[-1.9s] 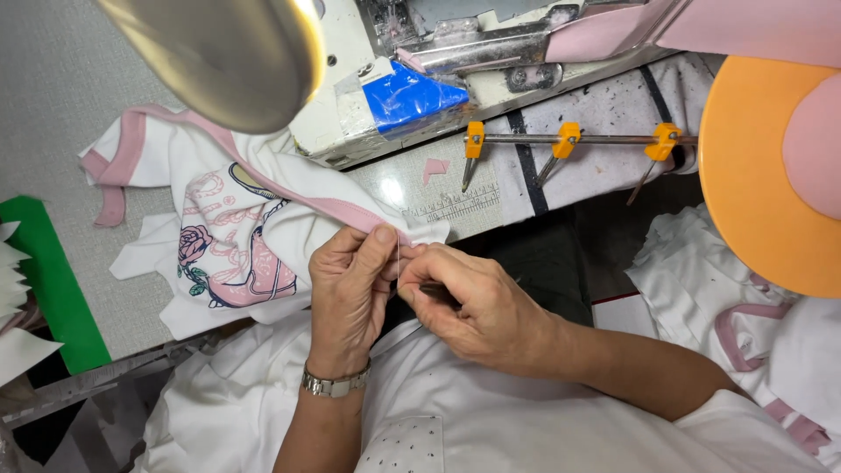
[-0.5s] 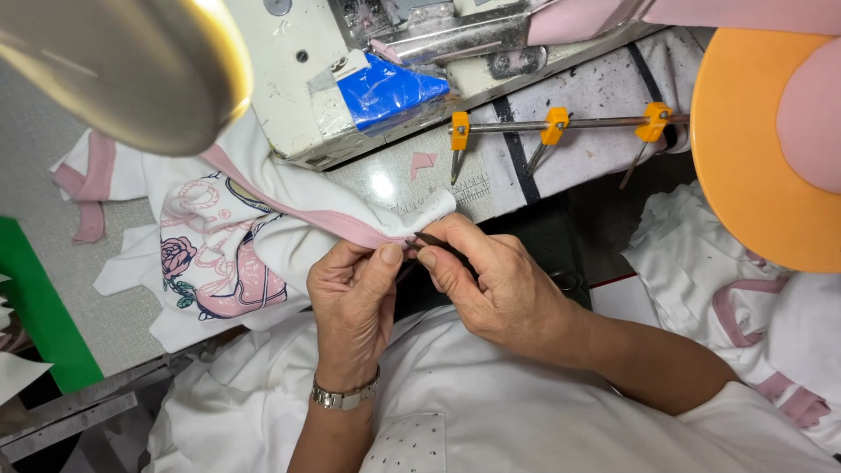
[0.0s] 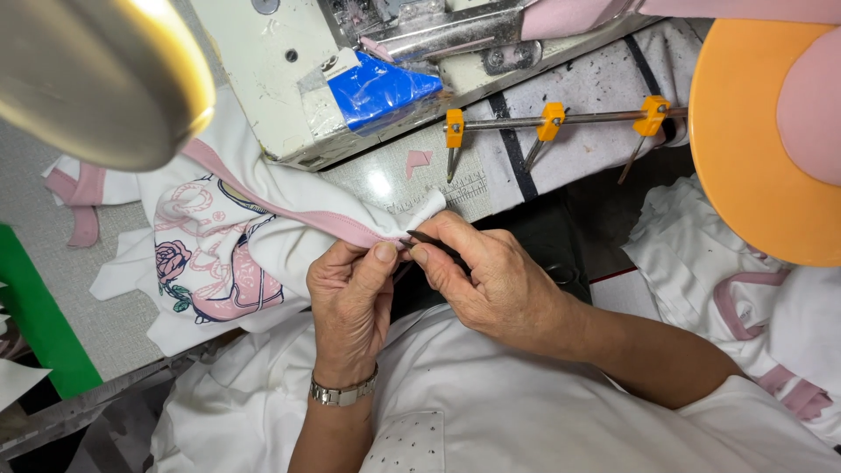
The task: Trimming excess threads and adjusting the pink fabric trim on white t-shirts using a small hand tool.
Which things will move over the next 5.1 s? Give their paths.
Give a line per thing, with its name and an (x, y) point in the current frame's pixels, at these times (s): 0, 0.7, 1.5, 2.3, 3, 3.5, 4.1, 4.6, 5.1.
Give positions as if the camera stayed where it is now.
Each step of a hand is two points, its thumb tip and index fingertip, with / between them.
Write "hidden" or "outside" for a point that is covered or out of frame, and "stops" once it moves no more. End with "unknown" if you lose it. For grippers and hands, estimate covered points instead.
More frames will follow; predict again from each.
white printed t-shirt with pink trim: (234, 239) (233, 237) (231, 236) (239, 233) (238, 236) (235, 237) (51, 236) (42, 248) (29, 255)
small black thread snips: (439, 247) (455, 241) (426, 243) (431, 239) (457, 241) (517, 290) (693, 295) (631, 300) (607, 318)
left hand: (390, 246)/(391, 227) (386, 254)/(382, 236) (377, 241)/(384, 227) (392, 247)/(391, 224) (395, 253)/(384, 237) (377, 231)/(382, 227) (188, 285)/(175, 278) (122, 346)/(115, 329) (133, 333)/(137, 321)
right hand: (421, 247)/(412, 253) (408, 253)/(416, 251) (433, 256)/(405, 245) (424, 238)/(410, 230) (406, 254)/(421, 259) (462, 328)/(471, 326) (655, 288)/(652, 286) (629, 313)/(633, 297) (625, 319)/(614, 303)

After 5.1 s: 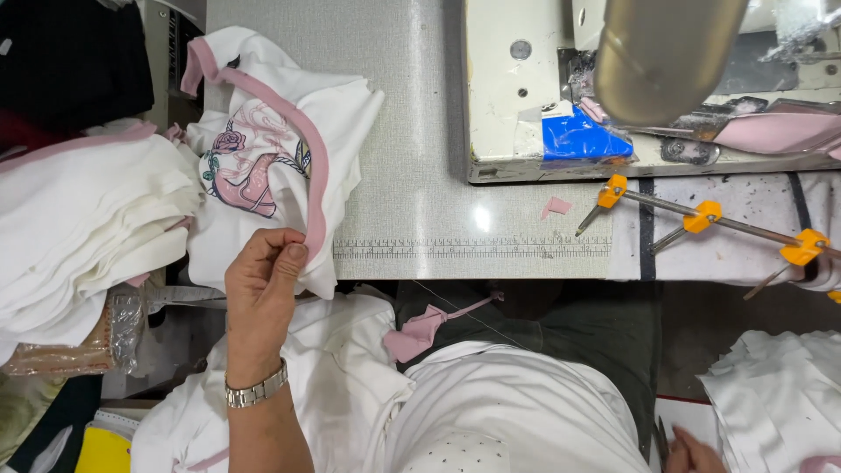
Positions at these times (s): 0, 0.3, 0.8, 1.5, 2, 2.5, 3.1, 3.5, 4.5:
white printed t-shirt with pink trim: (269, 160) (264, 169) (272, 175) (352, 141) (353, 134) (360, 140) (365, 150) (373, 152) (365, 165)
left hand: (298, 246)/(303, 239) (311, 252)/(319, 254) (346, 277)/(354, 275) (314, 169)/(339, 138) (386, 281)/(382, 274) (406, 274)/(409, 272) (414, 280)/(421, 278) (401, 284)/(405, 263) (421, 319)/(414, 305)
right hand: (682, 447)/(674, 426) (393, 320)/(402, 221) (410, 254)/(390, 271) (393, 262)/(412, 273) (415, 262)/(421, 268) (424, 276)/(422, 273) (433, 285)/(430, 280) (417, 294)/(415, 303) (424, 292)/(418, 309)

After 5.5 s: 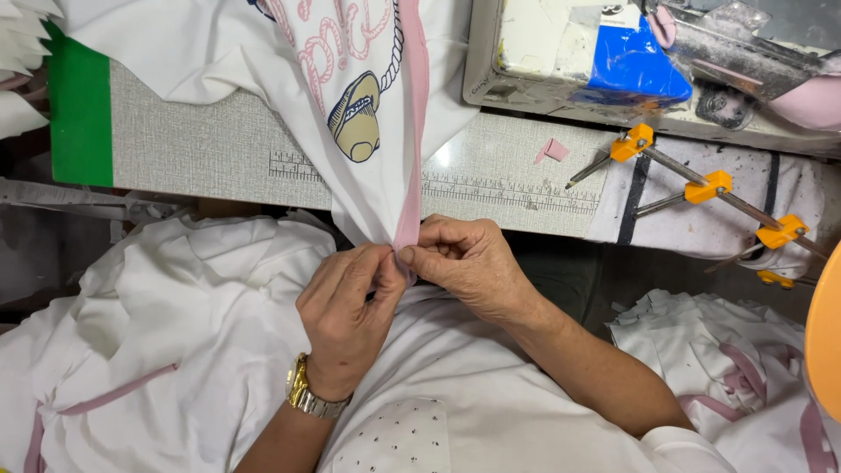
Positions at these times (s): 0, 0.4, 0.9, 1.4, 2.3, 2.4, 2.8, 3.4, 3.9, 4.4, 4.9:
white printed t-shirt with pink trim: (335, 72) (330, 71) (338, 78) (341, 84) (341, 89) (342, 90) (341, 90) (335, 85) (338, 80) (317, 67) (308, 45)
left hand: (387, 250)/(393, 252) (345, 251)/(357, 247) (390, 250)/(395, 247) (385, 255)/(398, 255) (342, 271)/(345, 269) (345, 269)/(343, 268) (342, 277)/(359, 283) (289, 210)/(302, 215) (321, 222)/(334, 221) (368, 235)/(369, 197) (261, 212)/(312, 192)
right hand: (397, 252)/(395, 240) (403, 251)/(401, 239) (401, 255)/(401, 244) (406, 250)/(406, 242) (410, 256)/(408, 246) (411, 255)/(408, 245) (416, 258)/(411, 251) (449, 247)/(443, 244) (491, 215)/(483, 214) (634, 286)/(638, 276) (600, 349)/(591, 331)

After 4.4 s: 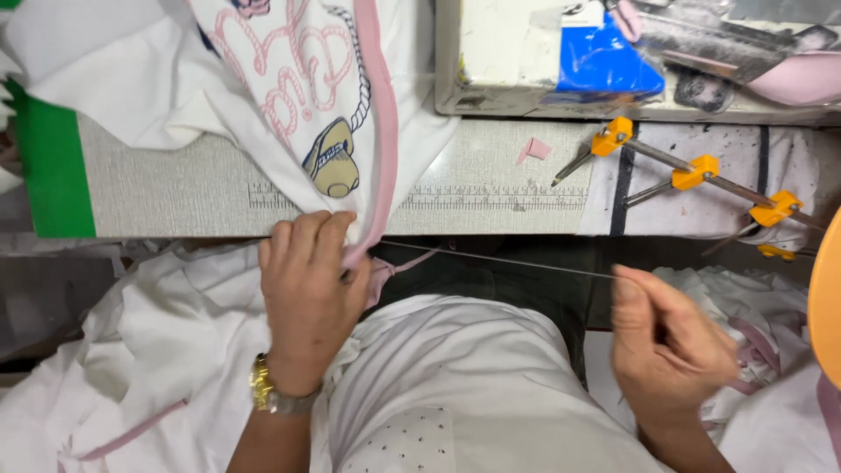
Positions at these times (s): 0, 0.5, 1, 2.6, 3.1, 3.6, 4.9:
white printed t-shirt with pink trim: (282, 92) (271, 70) (251, 58) (281, 98) (279, 103) (281, 98) (317, 121)
left hand: (355, 254)/(352, 217) (244, 244)/(292, 218) (180, 227)/(232, 204) unknown
right hand: (629, 281)/(633, 270) (605, 339)/(595, 321) (480, 244)/(505, 248) (421, 260)/(430, 282) (404, 296)/(406, 275) (547, 313)/(615, 329) (475, 254)/(476, 250)

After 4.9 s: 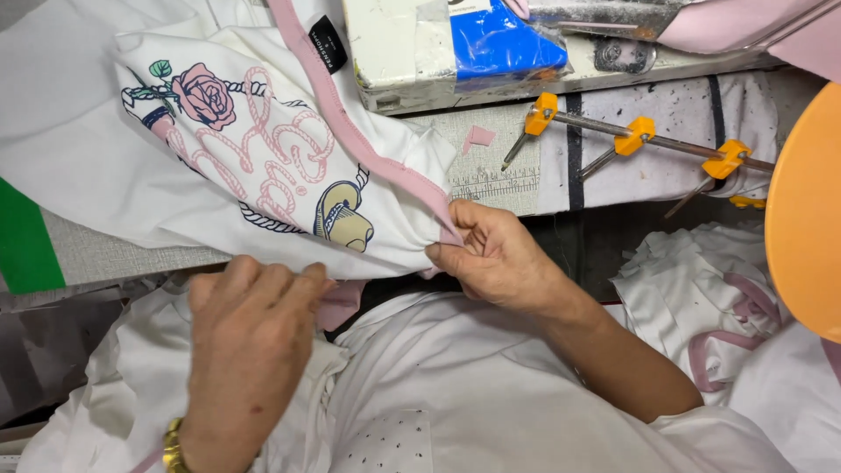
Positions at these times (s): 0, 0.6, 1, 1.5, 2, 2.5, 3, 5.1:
white printed t-shirt with pink trim: (250, 145) (248, 146) (243, 142) (241, 143) (241, 138) (235, 127) (248, 136) (74, 154)
left hand: (328, 286)/(324, 254) (96, 210)/(127, 227) (367, 285)/(391, 286) (274, 246)/(284, 235) (368, 248)/(381, 236) (330, 238)/(349, 247) (82, 331)/(89, 351) (142, 329)/(22, 244)
right hand: (430, 250)/(431, 245) (421, 250)/(401, 239) (433, 228)/(424, 233) (424, 234)/(416, 239) (422, 234)/(418, 237) (460, 190)/(445, 200) (500, 172)/(497, 177) (724, 265)/(685, 239)

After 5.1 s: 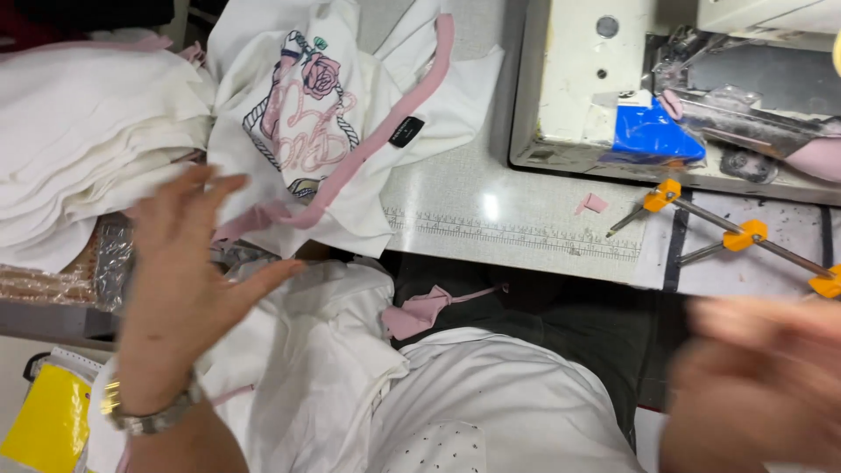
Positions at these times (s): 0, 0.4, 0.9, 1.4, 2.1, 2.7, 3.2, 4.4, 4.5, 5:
white printed t-shirt with pink trim: (315, 131) (317, 122) (324, 124) (309, 126) (322, 132) (331, 134) (332, 143) stops
left hand: (303, 266)/(257, 181) (318, 211)/(316, 208) (347, 218)/(339, 214) (336, 231)/(356, 230) (407, 217)/(412, 205) (422, 217)/(433, 214) (431, 224)/(438, 220) (433, 231)/(437, 238) (433, 235)/(434, 244) (425, 248)/(425, 240)
right hand: (813, 382)/(773, 342) (340, 239)/(358, 206) (408, 200)/(399, 218) (374, 206)/(370, 225) (425, 212)/(421, 206) (443, 221)/(445, 225) (440, 229)/(447, 228) (448, 241)/(450, 240) (448, 246)/(451, 245) (448, 250)/(449, 246)

